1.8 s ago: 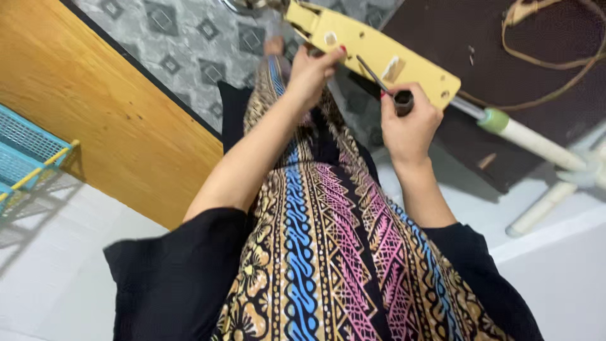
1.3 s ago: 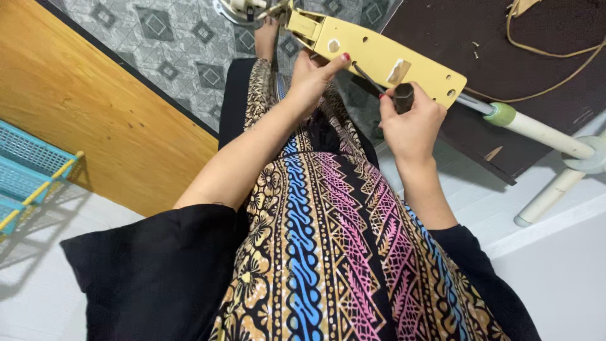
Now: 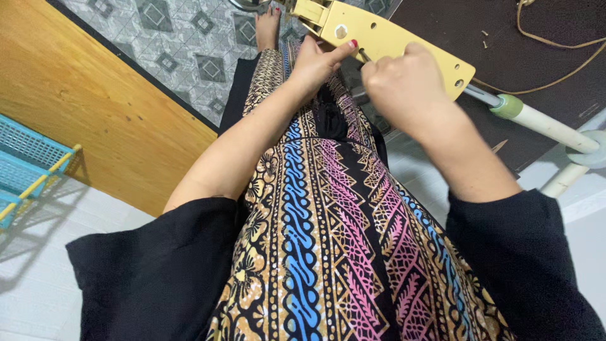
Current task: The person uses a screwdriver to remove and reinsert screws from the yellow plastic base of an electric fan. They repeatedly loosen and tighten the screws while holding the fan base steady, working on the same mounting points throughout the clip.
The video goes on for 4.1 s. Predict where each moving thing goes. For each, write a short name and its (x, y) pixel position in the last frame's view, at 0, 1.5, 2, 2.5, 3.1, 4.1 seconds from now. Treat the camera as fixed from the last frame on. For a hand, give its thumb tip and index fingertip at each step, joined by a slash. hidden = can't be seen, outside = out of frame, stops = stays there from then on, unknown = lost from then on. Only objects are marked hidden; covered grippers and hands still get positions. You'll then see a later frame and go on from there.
dark T-handle screwdriver: (366, 59) (429, 62) (412, 60) (385, 70) hidden (409, 48)
left hand: (353, 44)/(343, 37) (376, 99)/(363, 101) (352, 37)/(354, 29) (350, 34)/(354, 28) (350, 34)/(356, 43) (362, 48)/(367, 59)
right hand: (380, 80)/(382, 81) (416, 63)/(424, 46) (404, 66)/(412, 63) (395, 80)/(401, 71) (380, 76)/(384, 64) (390, 62)/(406, 58)

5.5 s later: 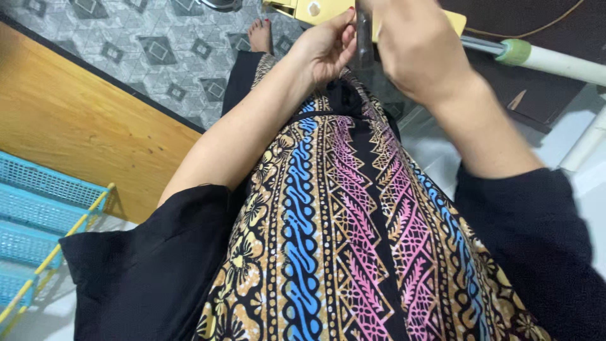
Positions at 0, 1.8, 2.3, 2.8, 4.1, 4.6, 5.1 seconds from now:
dark T-handle screwdriver: (365, 30) (351, 9) (364, 7) (372, 11) (373, 1) (374, 17) (365, 14)
left hand: (352, 13)/(355, 25) (348, 17)/(342, 2) (343, 17)/outside (360, 27)/outside (356, 22)/(352, 9) (356, 18)/outside (353, 27)/outside
right hand: (384, 27)/(376, 15) (363, 12)/(362, 13) (369, 20)/outside (371, 19)/(369, 4) (378, 27)/(379, 14) (381, 27)/(370, 18) (394, 19)/(384, 16)

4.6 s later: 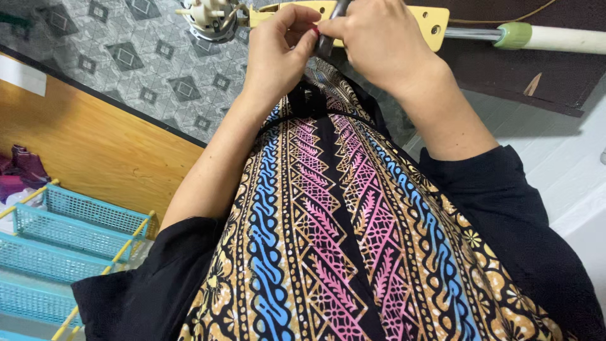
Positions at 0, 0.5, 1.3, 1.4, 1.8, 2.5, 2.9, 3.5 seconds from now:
dark T-handle screwdriver: (330, 28) (322, 28) (321, 26) (319, 31) (335, 20) (315, 32) (314, 22) (308, 31)
left hand: (318, 32)/(317, 15) (314, 41)/(319, 7) (314, 37)/(309, 0) (320, 37)/(318, 10) (313, 44)/(317, 11) (319, 42)/(309, 26) (325, 54)/(313, 25) (307, 37)/(301, 22)
right hand: (340, 36)/(327, 31) (350, 26)/(341, 26) (339, 35)/(338, 24) (334, 32)/(332, 26) (331, 36)/(329, 29) (333, 31)/(318, 19) (323, 33)/(322, 23) (327, 22)/(311, 16)

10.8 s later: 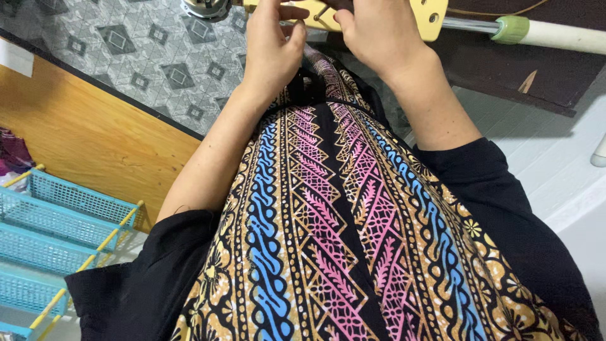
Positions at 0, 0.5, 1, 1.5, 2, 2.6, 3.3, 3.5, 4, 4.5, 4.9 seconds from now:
dark T-handle screwdriver: hidden hidden (332, 3) (331, 8) (336, 26) (324, 14) (324, 9) (322, 13) (324, 13) (316, 24) (317, 10)
left hand: (300, 21)/outside (318, 28)/(321, 2) (312, 35)/(313, 9) (313, 27)/(313, 10) (310, 21)/(313, 8) (308, 17)/(304, 9) (307, 23)/(311, 14) stops

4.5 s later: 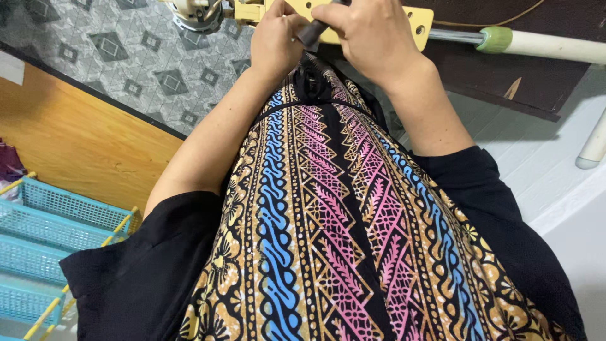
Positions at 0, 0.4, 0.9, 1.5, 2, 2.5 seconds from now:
dark T-handle screwdriver: (315, 28) (317, 15) (316, 29) (314, 21) (320, 11) (313, 28)
right hand: (337, 19)/(321, 14) (326, 29)/(326, 27) (329, 23)/(318, 25) (335, 28)/(325, 14) (333, 34)/(318, 30) (328, 31)/(325, 25)

